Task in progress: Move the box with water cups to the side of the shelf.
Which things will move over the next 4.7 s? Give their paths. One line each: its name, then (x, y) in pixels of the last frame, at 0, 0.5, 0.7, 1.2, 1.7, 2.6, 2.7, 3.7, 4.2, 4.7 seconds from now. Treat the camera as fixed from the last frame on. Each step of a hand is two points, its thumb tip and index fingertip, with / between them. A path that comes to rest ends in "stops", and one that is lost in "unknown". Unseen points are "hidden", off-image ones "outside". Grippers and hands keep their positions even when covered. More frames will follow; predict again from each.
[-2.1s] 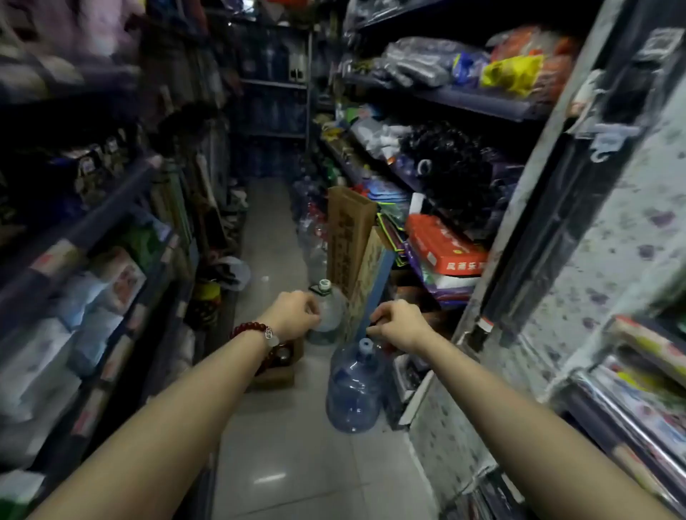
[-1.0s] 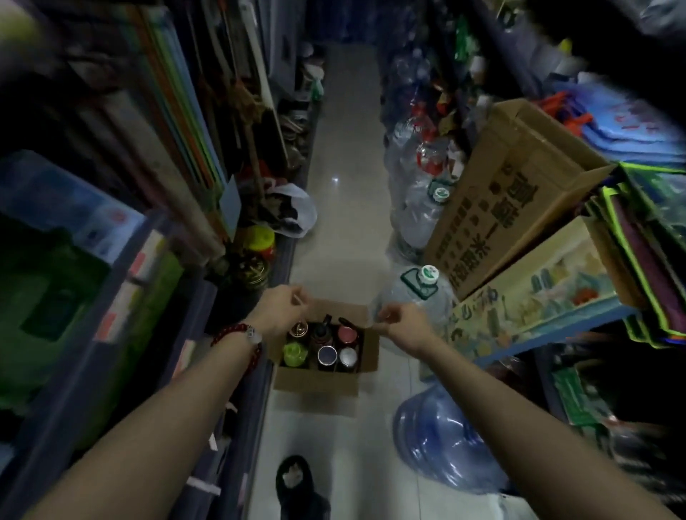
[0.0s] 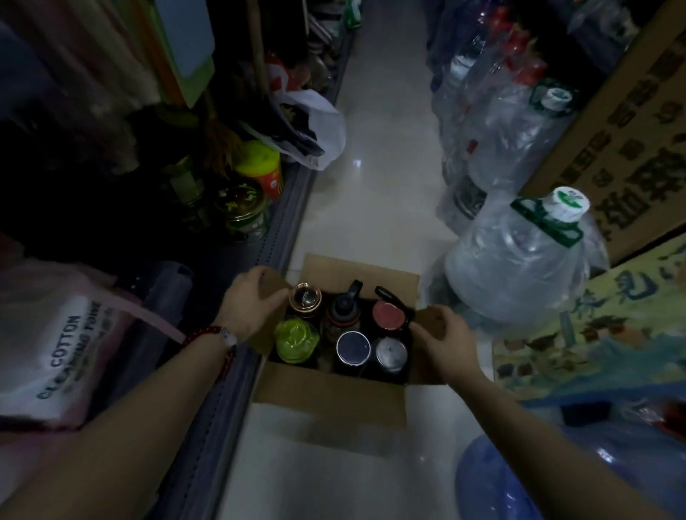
open cardboard box: (341, 338) (341, 341) (341, 340) (343, 347) (366, 328) outside outside hidden hidden hidden
gold thermos: (305, 300) (305, 300) (305, 299) (302, 302) (309, 212) hidden outside hidden hidden hidden
clear bottle with black and orange lid: (343, 313) (344, 312) (344, 311) (345, 310) (393, 231) hidden hidden hidden hidden hidden
green sports bottle: (296, 341) (296, 339) (294, 339) (294, 345) (285, 306) outside outside hidden hidden hidden
black thermos: (353, 351) (353, 350) (353, 349) (353, 350) (407, 312) hidden hidden hidden hidden hidden
bottle with pink lid and black strap: (388, 317) (388, 317) (389, 316) (389, 320) (481, 258) hidden hidden hidden hidden hidden
clear bottle with silver lid: (390, 355) (390, 355) (391, 355) (392, 356) (494, 325) hidden hidden hidden hidden hidden
left hand: (288, 291)/(268, 269) (287, 300)/(261, 281) (288, 304)/(282, 291) (272, 303)/(273, 293) (256, 199)/(261, 180) unknown
right hand: (409, 325)/(423, 315) (417, 327)/(452, 313) (416, 329)/(439, 311) (429, 333)/(445, 305) (578, 278)/(600, 233) unknown

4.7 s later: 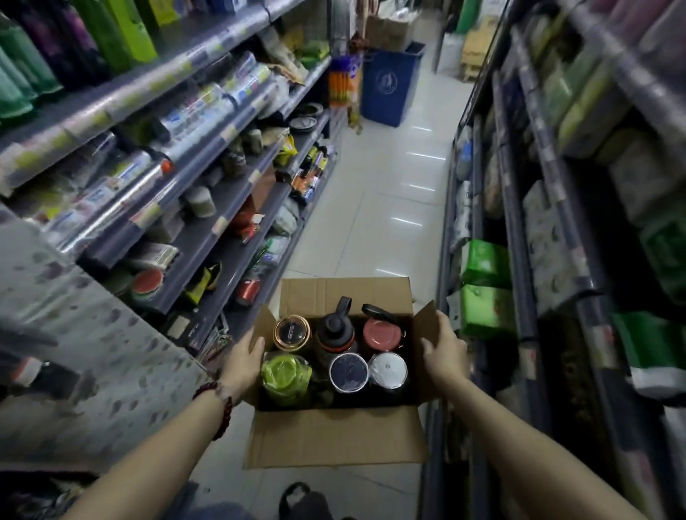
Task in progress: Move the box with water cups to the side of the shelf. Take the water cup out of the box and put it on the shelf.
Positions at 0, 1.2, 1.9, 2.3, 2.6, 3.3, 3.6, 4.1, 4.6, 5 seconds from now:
open cardboard box: (338, 370) (339, 171) (293, 184) (302, 211) (322, 251) (337, 365) (340, 395) (339, 414) stops
gold thermos: (293, 335) (307, 163) (267, 194) (298, 235) (330, 284) (363, 396) (364, 421) (361, 437) stops
clear bottle with black and orange lid: (336, 335) (328, 158) (276, 182) (286, 220) (307, 267) (333, 387) (337, 414) (337, 429) stops
green sports bottle: (286, 377) (320, 177) (293, 189) (321, 210) (348, 249) (365, 362) (364, 392) (362, 410) stops
black thermos: (348, 374) (345, 178) (300, 187) (304, 210) (320, 248) (332, 357) (335, 388) (336, 405) stops
bottle with pink lid and black strap: (382, 336) (351, 153) (285, 168) (274, 204) (285, 251) (303, 376) (311, 406) (313, 422) stops
clear bottle with silver lid: (387, 372) (363, 170) (305, 174) (294, 196) (303, 235) (310, 351) (315, 383) (318, 400) stops
left hand: (262, 337)/(257, 325) (294, 177)/(288, 180) (267, 212)/(259, 223) (310, 250)/(301, 264) (347, 293)/(340, 310) (383, 394)/(384, 412) (380, 417)/(383, 431) (377, 437)/(379, 450) (388, 441)/(400, 458) (378, 435)/(383, 453)
right hand: (427, 339)/(437, 312) (374, 143)/(369, 130) (298, 151)/(282, 142) (270, 184)/(247, 180) (270, 231)/(244, 231) (280, 360)/(262, 377) (288, 394)/(273, 409) (292, 409)/(277, 422) (288, 406)/(268, 412) (302, 411)/(286, 422)

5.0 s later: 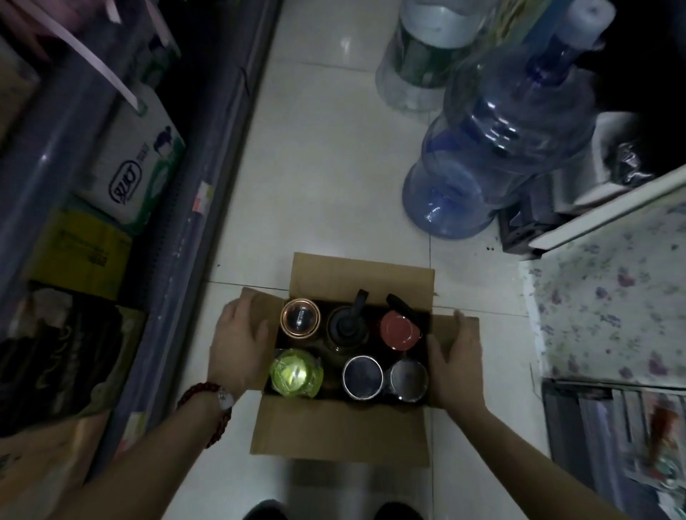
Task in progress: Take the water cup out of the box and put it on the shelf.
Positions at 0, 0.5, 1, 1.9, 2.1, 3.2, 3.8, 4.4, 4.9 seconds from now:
gold thermos: (300, 319) (303, 313) (297, 311) outside hidden hidden hidden hidden hidden
clear bottle with black and orange lid: (347, 327) (344, 323) (349, 325) (558, 22) hidden hidden hidden hidden hidden
left hand: (265, 322)/(255, 293) (315, 321)/(311, 290) (315, 331)/(296, 285) unknown
right hand: (432, 336)/(456, 310) (326, 336)/(349, 297) (341, 330)/(348, 309) unknown

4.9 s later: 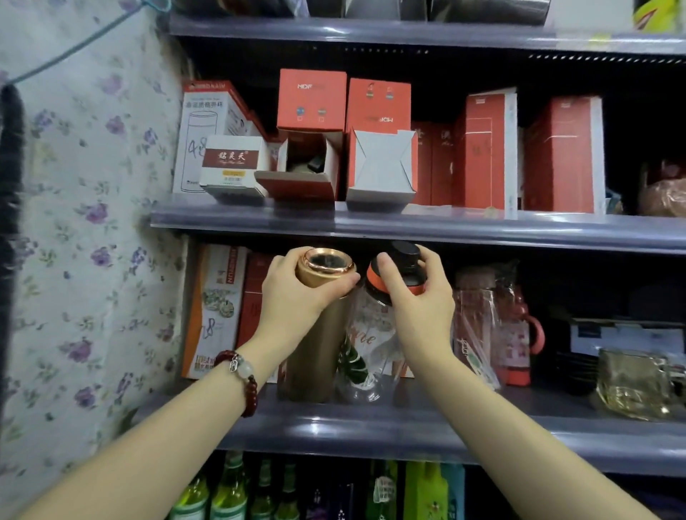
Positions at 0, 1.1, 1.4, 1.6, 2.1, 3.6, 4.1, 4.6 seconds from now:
gold thermos: (317, 326) (315, 329) (294, 327) (281, 326) (280, 325) hidden hidden hidden
clear bottle with black and orange lid: (378, 325) (365, 331) (344, 331) (331, 329) stops
left hand: (355, 277)/(325, 251) (337, 338)/(305, 292) (314, 334)/(282, 293) (302, 334)/(278, 300) (289, 328)/(259, 299) unknown
right hand: (378, 257)/(399, 244) (343, 337)/(390, 291) (325, 336)/(378, 292) (308, 334)/(364, 292) (329, 332)/(373, 298) unknown

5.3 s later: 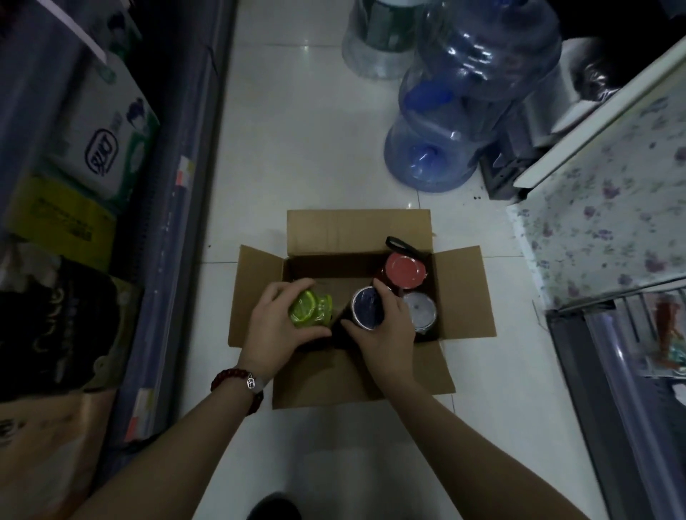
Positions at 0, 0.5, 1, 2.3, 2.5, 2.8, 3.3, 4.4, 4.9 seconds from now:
black thermos: (366, 311) (495, 207) hidden hidden hidden hidden hidden hidden hidden
left hand: (329, 329)/(313, 277) (410, 189)/(352, 38) unknown
right hand: (343, 323)/(376, 280) (442, 220)/(507, 148) unknown

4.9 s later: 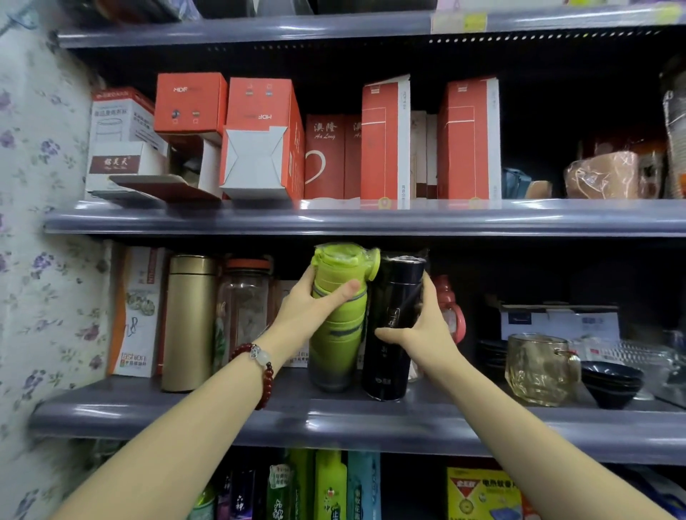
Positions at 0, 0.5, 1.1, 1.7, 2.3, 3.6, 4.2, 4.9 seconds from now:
green sports bottle: (339, 317) (328, 321) (327, 320) (304, 332) hidden hidden hidden hidden
black thermos: (393, 327) (376, 327) (377, 326) (356, 341) hidden hidden hidden hidden
left hand: (361, 282)/(343, 268) (352, 335)/(314, 277) (341, 356)/(300, 301) (105, 495)/(111, 467) unknown
right hand: (372, 337)/(410, 269) (354, 328)/(395, 290) (362, 346)/(403, 301) (176, 471)/(189, 436) unknown

